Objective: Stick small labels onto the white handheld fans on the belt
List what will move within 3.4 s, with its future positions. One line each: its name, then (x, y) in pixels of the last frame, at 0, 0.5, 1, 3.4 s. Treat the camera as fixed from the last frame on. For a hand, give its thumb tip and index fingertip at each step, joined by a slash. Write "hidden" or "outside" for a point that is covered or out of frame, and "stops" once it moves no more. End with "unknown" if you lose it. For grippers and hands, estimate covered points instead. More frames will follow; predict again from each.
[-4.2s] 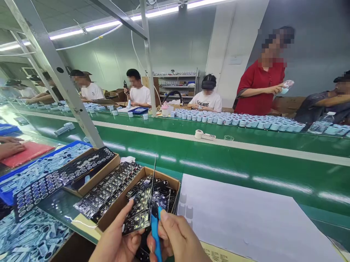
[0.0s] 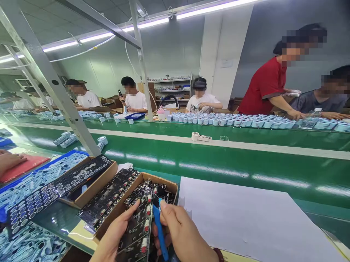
blue-handled cutters: (159, 227) (161, 225) (161, 217) (133, 225)
left hand: (145, 200)/(147, 200) (137, 199)/(135, 193) (127, 194)/(135, 194) (77, 232)/(80, 225)
right hand: (161, 197)/(157, 224) (154, 200)/(160, 231) (159, 188)/(163, 214) (126, 233)/(132, 234)

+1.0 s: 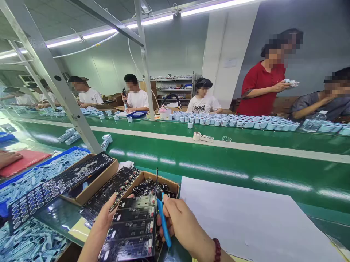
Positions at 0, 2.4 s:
blue-handled cutters: (163, 217) (134, 224)
left hand: (129, 192)/(137, 193) (79, 229)/(81, 221)
right hand: (161, 188)/(165, 214) (127, 232)/(133, 233)

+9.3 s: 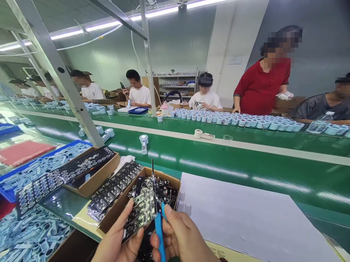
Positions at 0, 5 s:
blue-handled cutters: (159, 227) (165, 207)
black circuit board panel: (115, 188) (136, 220)
right hand: (166, 203)/(162, 231) (164, 183)/(166, 209)

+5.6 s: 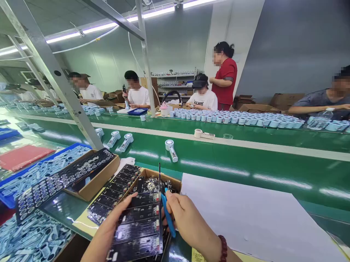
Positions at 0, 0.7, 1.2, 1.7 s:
blue-handled cutters: (167, 211) (167, 236) (165, 228) (166, 231)
black circuit board panel: (135, 225) (134, 226) (136, 211) (135, 204)
right hand: (165, 185)/(169, 211) (161, 213)/(170, 248) (167, 198)/(165, 224) (168, 190)/(163, 225)

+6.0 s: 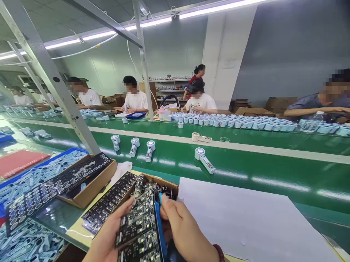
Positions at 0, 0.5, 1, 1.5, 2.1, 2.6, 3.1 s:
blue-handled cutters: (160, 222) (161, 228) (158, 225) (156, 222) (155, 230) (158, 229) (160, 236)
black circuit board panel: (139, 227) (133, 225) (129, 226) (132, 230) (130, 230) (132, 215) (131, 218)
left hand: (140, 195)/(143, 204) (136, 195)/(133, 191) (127, 196)/(125, 191) (121, 193)/(128, 195) (135, 198)/(132, 193) (133, 202)/(130, 203) (128, 207)/(124, 207)
right hand: (163, 194)/(160, 221) (156, 200)/(160, 231) (159, 205)/(156, 229) (157, 192)/(156, 217) (160, 205)/(155, 234) (158, 207)/(153, 232) (156, 222)/(159, 248)

